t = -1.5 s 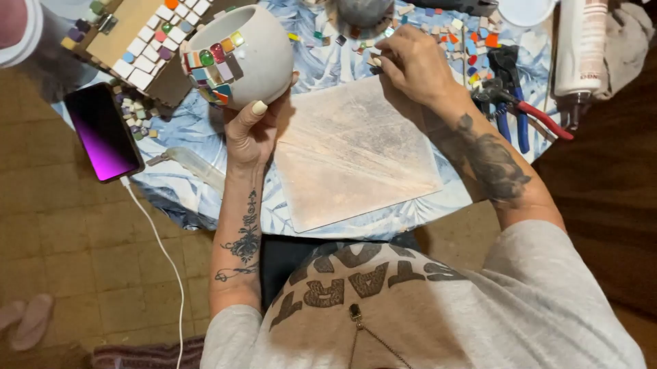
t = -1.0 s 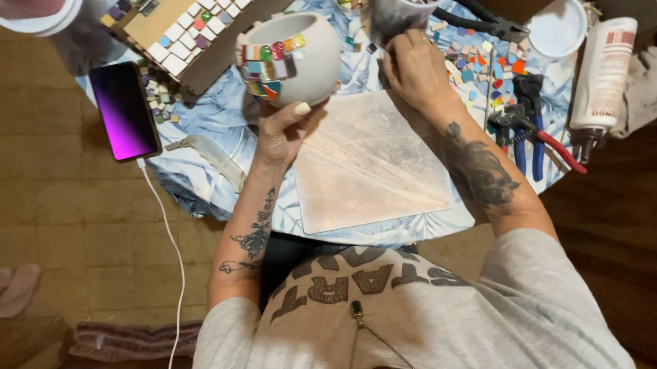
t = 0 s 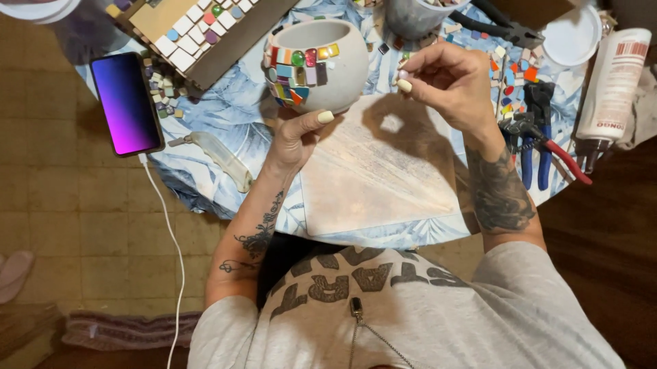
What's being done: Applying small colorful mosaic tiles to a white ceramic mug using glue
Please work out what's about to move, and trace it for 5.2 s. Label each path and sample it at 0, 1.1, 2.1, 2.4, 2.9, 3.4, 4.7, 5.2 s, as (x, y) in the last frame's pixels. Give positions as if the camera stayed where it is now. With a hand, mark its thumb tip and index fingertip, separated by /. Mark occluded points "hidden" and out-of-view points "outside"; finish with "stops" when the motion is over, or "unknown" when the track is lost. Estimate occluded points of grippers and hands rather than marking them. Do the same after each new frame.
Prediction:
white ceramic mug with mosaic tiles: (316, 68) (328, 73) (322, 73) (323, 74) (321, 73) (319, 74) (318, 75) (325, 74)
round pale pink glass tile: (402, 75) (350, 75) stops
left hand: (328, 115)/(320, 75) (339, 120)/(343, 81) (350, 125)/(338, 90) (347, 121)/(337, 86) (347, 127)/(335, 87) (347, 127)/(336, 90) (345, 117)/(333, 84) (339, 119)/(337, 82)
right hand: (398, 82)/(403, 69) (354, 76)/(363, 65) (354, 78)/(361, 69) (355, 76)/(362, 70) (356, 75)/(361, 69) (359, 78)/(364, 67) (367, 75)/(354, 75) (392, 70)/(377, 68)

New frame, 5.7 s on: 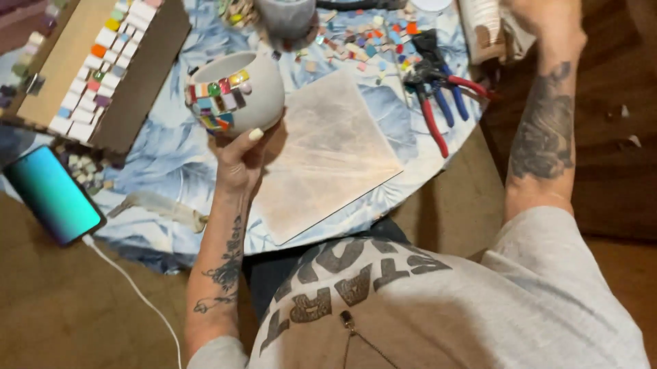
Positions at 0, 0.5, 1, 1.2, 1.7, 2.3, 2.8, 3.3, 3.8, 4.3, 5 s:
white ceramic mug with mosaic tiles: (236, 94) (230, 99) (227, 103) (228, 104) (225, 108) (225, 109) (235, 104) (222, 95) (189, 92) (201, 93) (207, 94)
white glue bottle with brown nozzle: (480, 23) outside (423, 35) (417, 51) (404, 65) (412, 67) (354, 49) (482, 31) (473, 24) stops
round pale pink glass tile: (245, 88) (240, 81) (245, 85) (247, 85) (244, 88) (243, 88) (253, 84) (230, 84) (199, 79) (216, 79) (227, 79)
left hand: (257, 129)/(237, 95) (250, 131)/(248, 100) (250, 135)/(250, 110) (250, 137)/(248, 107) (253, 134)/(239, 111) (254, 134)/(239, 113) (256, 134)/(252, 107) (247, 127)/(222, 96) (224, 125)/(196, 94) (232, 126)/(214, 100) (237, 123)/(206, 101)
right hand: (500, 8)/outside outside/(513, 2) (349, 92)/(460, 12) (335, 103)/(453, 41) (330, 106)/(404, 61) (339, 105)/(409, 65) (363, 56)/(349, 38) (496, 4)/(480, 1) (405, 34)/(403, 18) (304, 57)/(299, 48) (291, 54)/(291, 50)

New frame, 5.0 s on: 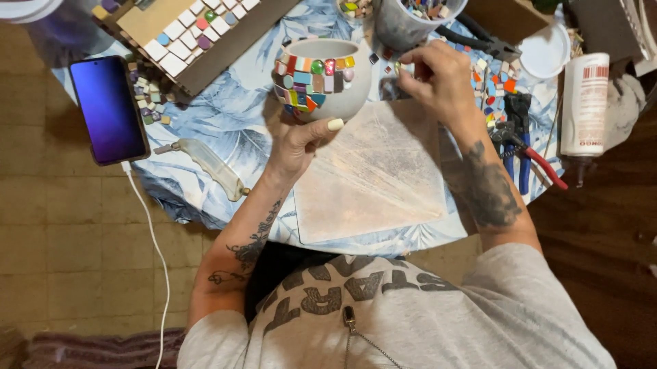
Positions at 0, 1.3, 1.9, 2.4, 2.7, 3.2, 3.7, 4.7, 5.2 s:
white ceramic mug with mosaic tiles: (322, 81) (325, 87) (326, 86) (327, 87) (327, 87) (325, 89) (325, 89) (328, 89) (334, 92)
round pale pink glass tile: (348, 75) (351, 80) (352, 79) (353, 80) (353, 80) (351, 80) (351, 80) (353, 82) (357, 91)
oval light green glass tile: (397, 68) (352, 93) (350, 93) (351, 92) (351, 92) (350, 91) (349, 92) (351, 95) (356, 102)
left hand: (338, 121)/(316, 87) (351, 119)/(333, 89) (350, 121)/(332, 85) (348, 123)/(333, 87) (347, 123)/(332, 89) (356, 125)/(336, 93) (351, 125)/(333, 90) (349, 128)/(334, 90) (346, 135)/(338, 99)
right hand: (402, 68)/(404, 65) (362, 97)/(365, 97) (360, 97)/(362, 97) (359, 96)/(362, 96) (360, 96)/(362, 96) (362, 97)/(363, 94) (368, 96)/(363, 103) (364, 100)/(361, 104) (383, 98)/(380, 94)

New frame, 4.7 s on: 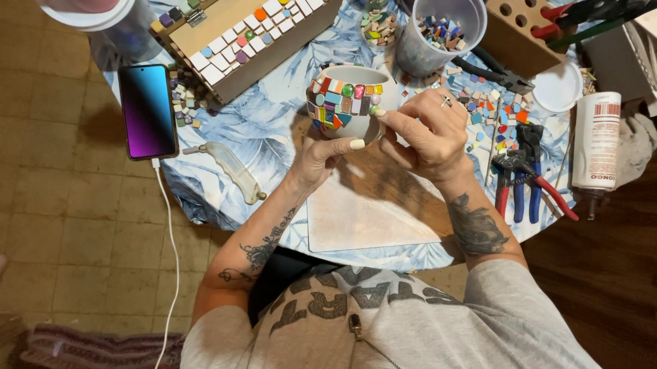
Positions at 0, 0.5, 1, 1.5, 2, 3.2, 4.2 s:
right hand: (385, 115)/(383, 118) (403, 114)/(400, 111) (397, 113)/(394, 113) (396, 112)/(393, 114) (397, 113)/(393, 116) (383, 128)/(387, 128) (411, 184)/(429, 194)

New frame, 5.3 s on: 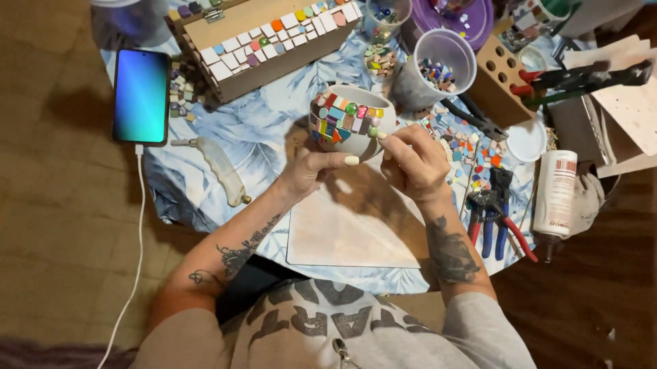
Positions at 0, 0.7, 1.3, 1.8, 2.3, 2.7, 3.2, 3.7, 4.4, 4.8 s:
white ceramic mug with mosaic tiles: (352, 122) (352, 121) (352, 123) (353, 123) (355, 123) (360, 135) (359, 128) (350, 121) (337, 108) (338, 112)
round pale pink glass tile: (376, 122) (376, 121) (376, 125) (377, 125) (380, 127) (371, 151) (376, 139) (374, 128) (362, 114) (365, 117)
oval light green glass tile: (373, 132) (374, 131) (373, 134) (374, 135) (377, 136) (368, 160) (372, 149) (372, 138) (361, 124) (363, 127)
left hand: (364, 158)/(360, 131) (366, 165)/(361, 137) (365, 164)/(361, 136) (363, 162)/(361, 136) (367, 165)/(364, 136) (354, 177)/(358, 135) (356, 169)/(355, 126) (360, 160)/(350, 116) (352, 151)/(342, 109) (352, 152)/(344, 115)
right hand: (389, 146)/(381, 144) (389, 144)/(380, 143) (386, 147)/(383, 134) (389, 145)/(382, 138) (393, 152)/(389, 149) (450, 141)/(439, 131) (514, 144)/(499, 133) (540, 130)/(517, 133) (394, 122)/(392, 110) (372, 119)/(374, 114)

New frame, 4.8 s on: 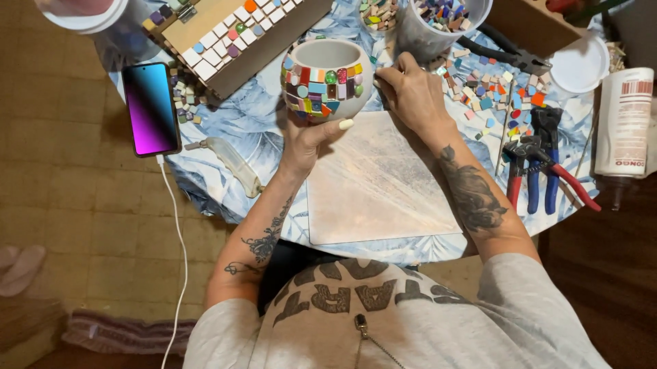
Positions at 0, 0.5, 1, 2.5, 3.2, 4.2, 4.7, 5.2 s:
small dark iridescent square tile: hidden (382, 73) (352, 120) (331, 142) (350, 147) (341, 139) stops
right hand: (377, 78)/(380, 72) (388, 75)/(398, 72) (357, 128)/(358, 107) (360, 130)/(335, 133) (355, 149)/(351, 130) (361, 139)/(340, 116) (362, 141)/(338, 121) (358, 144)/(342, 121)

